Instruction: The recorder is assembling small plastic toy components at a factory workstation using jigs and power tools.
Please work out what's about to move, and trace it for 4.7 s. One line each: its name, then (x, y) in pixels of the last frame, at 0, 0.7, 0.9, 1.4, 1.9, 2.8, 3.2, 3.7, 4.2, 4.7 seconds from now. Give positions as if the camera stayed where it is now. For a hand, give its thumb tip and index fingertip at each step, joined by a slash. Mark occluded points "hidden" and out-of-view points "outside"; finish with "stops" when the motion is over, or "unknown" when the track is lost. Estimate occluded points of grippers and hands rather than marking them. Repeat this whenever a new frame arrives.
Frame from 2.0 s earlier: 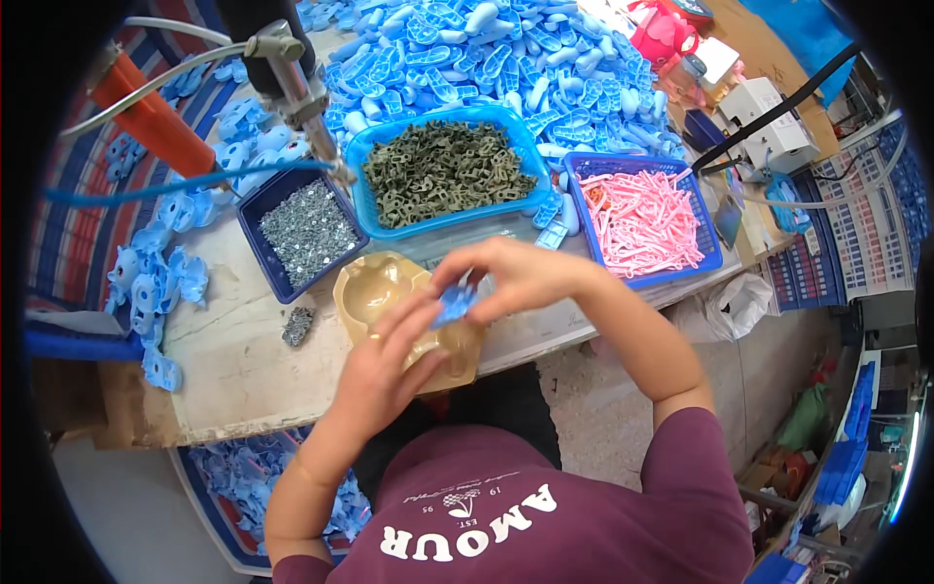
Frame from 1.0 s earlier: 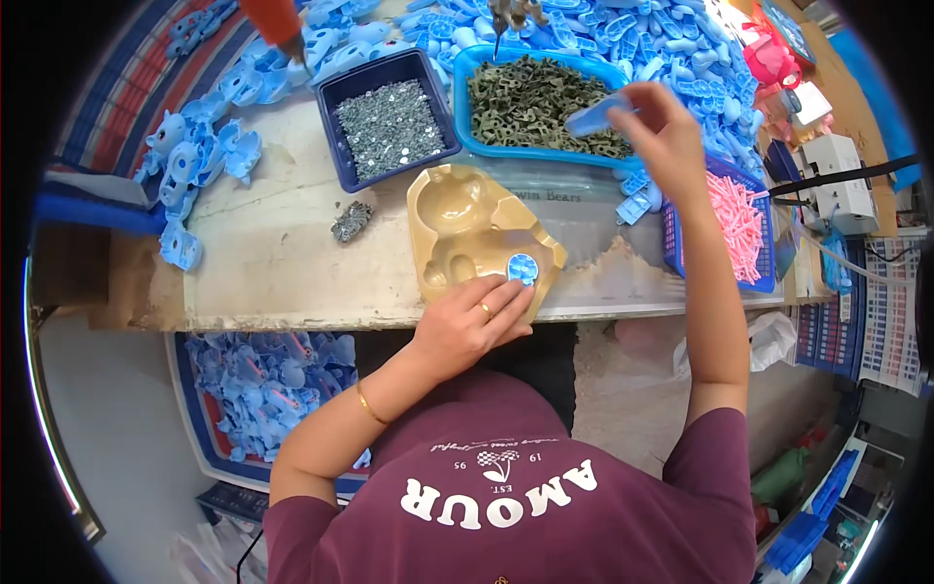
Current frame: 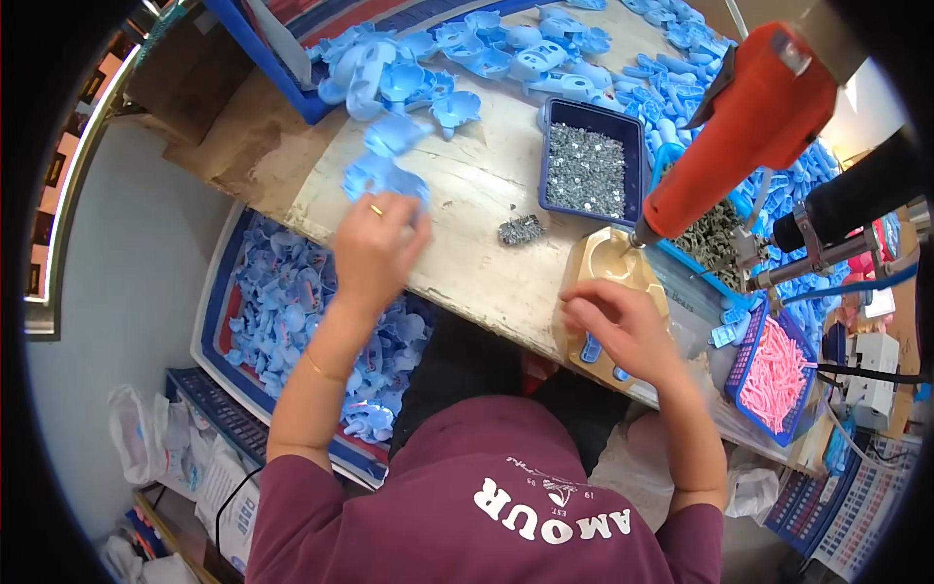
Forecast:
blue toy animal body shell: (387, 168) (614, 301) (623, 309) (625, 310) (619, 310) (610, 309) stops
small dark green plastic clip: hidden hidden hidden hidden hidden (695, 283) (631, 285) (630, 297) (627, 305) (622, 323)
left hand: (421, 217)/(415, 211) (547, 334)/(563, 291) (581, 351)/(611, 302) (609, 351)/(634, 299) (602, 346)/(628, 299) (664, 314)/(667, 286) (637, 282)/(637, 285) (636, 290)/(639, 287) (636, 295)/(635, 299) (632, 315)/(634, 319)
right hand: (571, 311)/(566, 297) (656, 308)/(652, 295) (649, 326)/(654, 306) (636, 362)/(655, 316) (650, 346)/(659, 313) (692, 292)/(697, 282) (723, 325)/(727, 318) (769, 348)/(776, 342) (658, 336)/(661, 314) (651, 346)/(655, 331)

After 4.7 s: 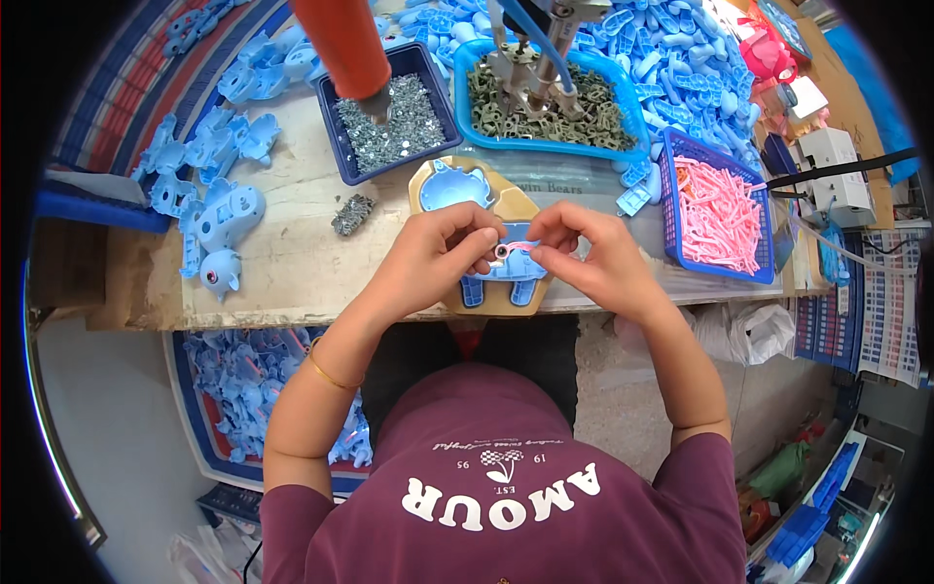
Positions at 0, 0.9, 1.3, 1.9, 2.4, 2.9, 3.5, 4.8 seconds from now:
orange electric screwdriver: (344, 44) (344, 44) (344, 44) (344, 44) (280, 42) (407, 21) (450, 19) (564, 72)
small dark green plastic clip: (498, 247) (463, 246) (466, 246) (469, 246) (472, 246) (472, 246) (472, 246) hidden
pink plastic lever: (518, 248) (475, 253) (476, 252) (491, 248) (507, 250) stops
left hand: (494, 235)/(504, 237) (434, 220)/(439, 205) (465, 285)/(469, 261) (465, 288)/(470, 259) (404, 197)/(405, 182) (422, 154)/(406, 143) (419, 150)/(409, 139) (503, 253)/(484, 243)
right hand: (535, 257)/(532, 238) (482, 258)/(487, 250) (487, 258)/(485, 247) (524, 255)/(530, 249) (210, 13)/outside (314, 33)/outside (363, 42)/(379, 9) (452, 149)/(446, 103)

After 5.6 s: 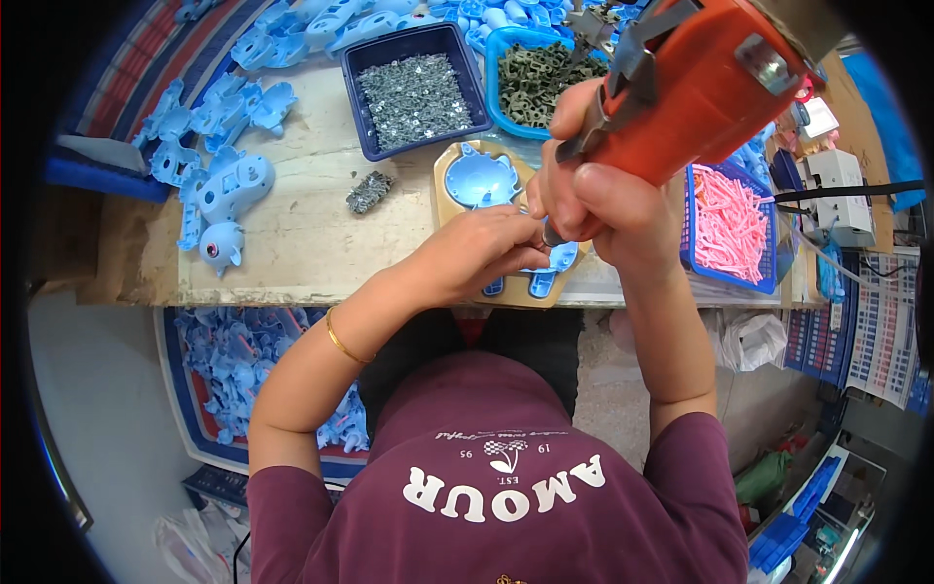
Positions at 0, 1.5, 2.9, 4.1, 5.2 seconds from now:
orange electric screwdriver: (679, 102) (603, 74) hidden outside outside
black pneumatic screwdriver with blue hose: (606, 22) hidden (666, 77) outside outside
left hand: (542, 266)/(534, 252) (516, 265)/(519, 243) (502, 280)/(510, 243) (351, 307)/(362, 255) (529, 304)/(553, 273)
right hand: (567, 172)/(554, 109) (533, 141)/(531, 101) (543, 64)/(596, 8) (683, 98)/(693, 78) (650, 27)/(653, 21)

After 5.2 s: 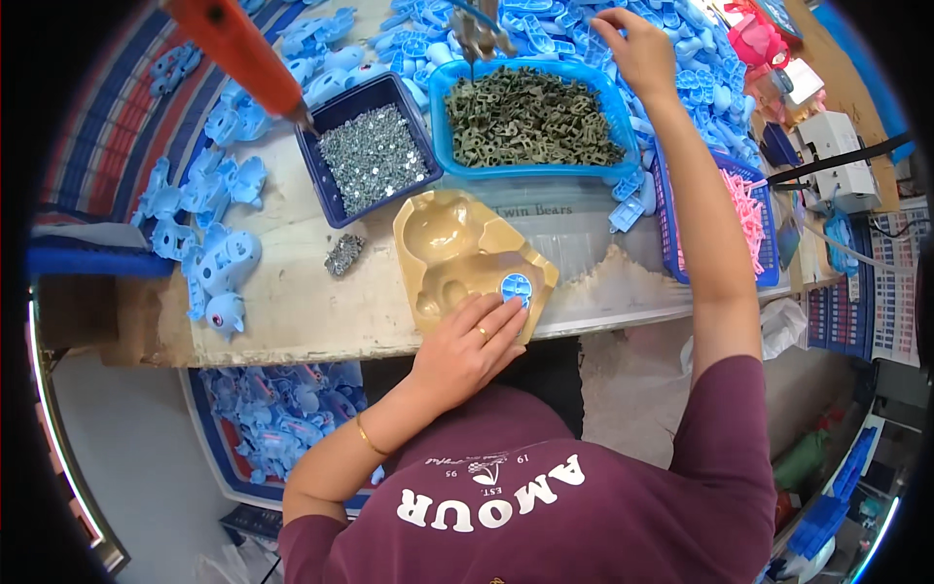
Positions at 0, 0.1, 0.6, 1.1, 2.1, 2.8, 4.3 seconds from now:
small blue toy leg: (515, 291) (508, 293) (509, 325) stops
small blue toy leg: hidden (565, 85) (467, 305) (467, 308) (462, 329) stops
blue toy animal body shell: (225, 272) (225, 272) (225, 272) (209, 276) (465, 273) (476, 263) (471, 268)
left hand: (509, 341)/(525, 310) (503, 343)/(518, 313) (358, 343)/(362, 326) (231, 317)/(202, 301) (439, 324)/(432, 271) (496, 313)/(492, 257) (490, 270)/(492, 258)
right hand: (593, 25)/(596, 17) (561, 51)/(560, 46) (468, 284)/(458, 265) (449, 283)/(440, 271) (523, 322)/(499, 280) (551, 222)/(545, 194) (685, 230)/(688, 218)

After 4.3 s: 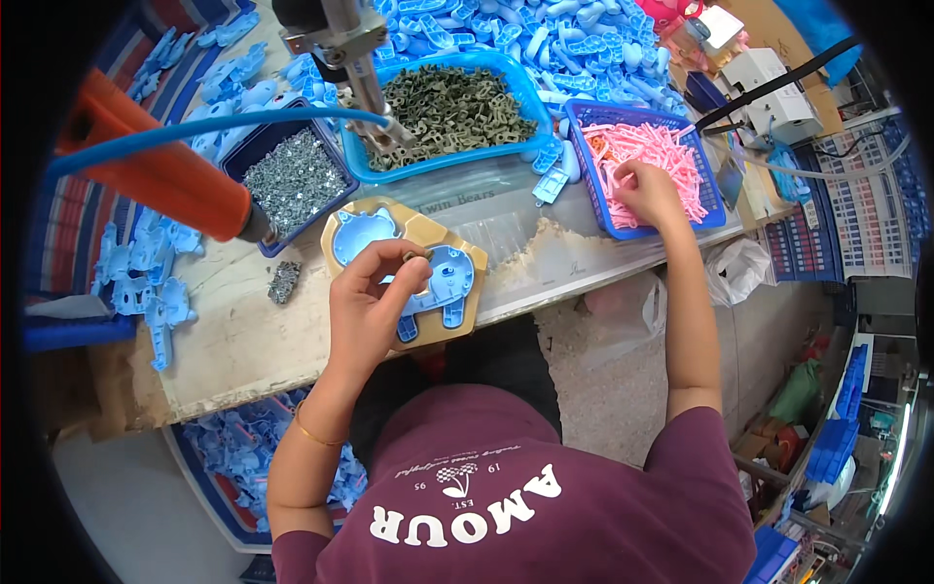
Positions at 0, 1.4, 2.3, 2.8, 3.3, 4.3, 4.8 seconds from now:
orange electric screwdriver: (158, 161) (158, 161) (158, 161) (158, 161) (158, 161) (302, 87) (365, 104)
small dark green plastic clip: (416, 255) (417, 277) hidden hidden (382, 287) (382, 287) hidden
pink plastic lever: hidden (431, 281) (419, 278) (414, 278) (388, 296) stops
left hand: (419, 264)/(420, 252) (406, 264)/(423, 256) (393, 316)/(390, 293) (400, 327)/(401, 296) (381, 310)/(381, 282) (315, 204)/(308, 203) (399, 264)/(385, 257)
right hand: (619, 191)/(620, 178) (446, 286)/(427, 268) (410, 286)/(405, 279) (450, 275)/(450, 267) (291, 239)/(278, 175) (237, 179)/(239, 116) (272, 208)/(273, 184)

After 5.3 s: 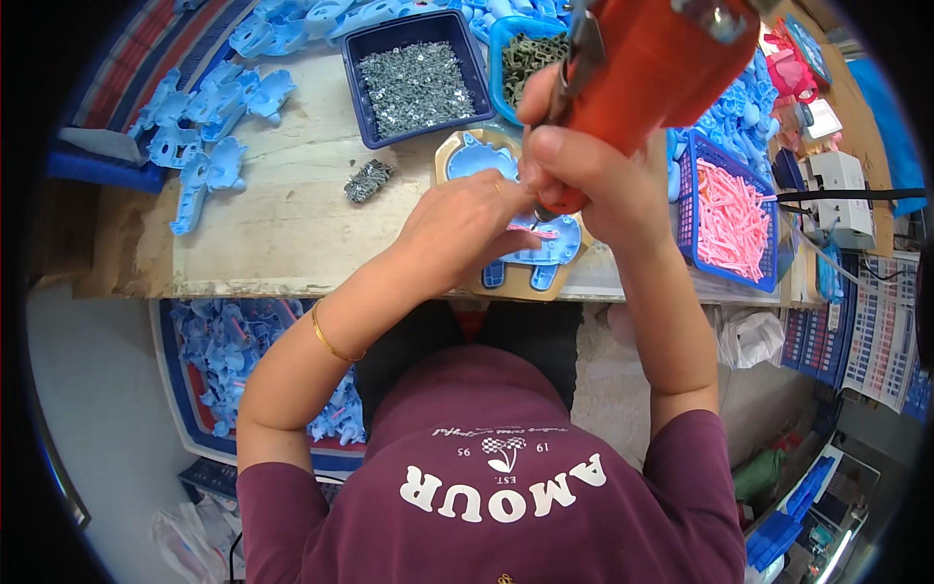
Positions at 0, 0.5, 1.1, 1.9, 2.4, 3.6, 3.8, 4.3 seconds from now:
orange electric screwdriver: (642, 80) (652, 136) (638, 123) (259, 14) stops
black pneumatic screwdriver with blue hose: hidden hidden hidden (631, 7) (674, 96) (633, 85) (624, 23) outside
left hand: (529, 241)/(520, 215) (526, 258)/(530, 230) (530, 257)/(525, 235) (486, 244)/(490, 210) (522, 223)/(515, 207) (503, 267)/(493, 217) (483, 276)/(483, 257) (224, 379)/(203, 334)
right hand: (528, 137)/(516, 101) (578, 160)/(577, 136) (561, 152)/(567, 123) unknown

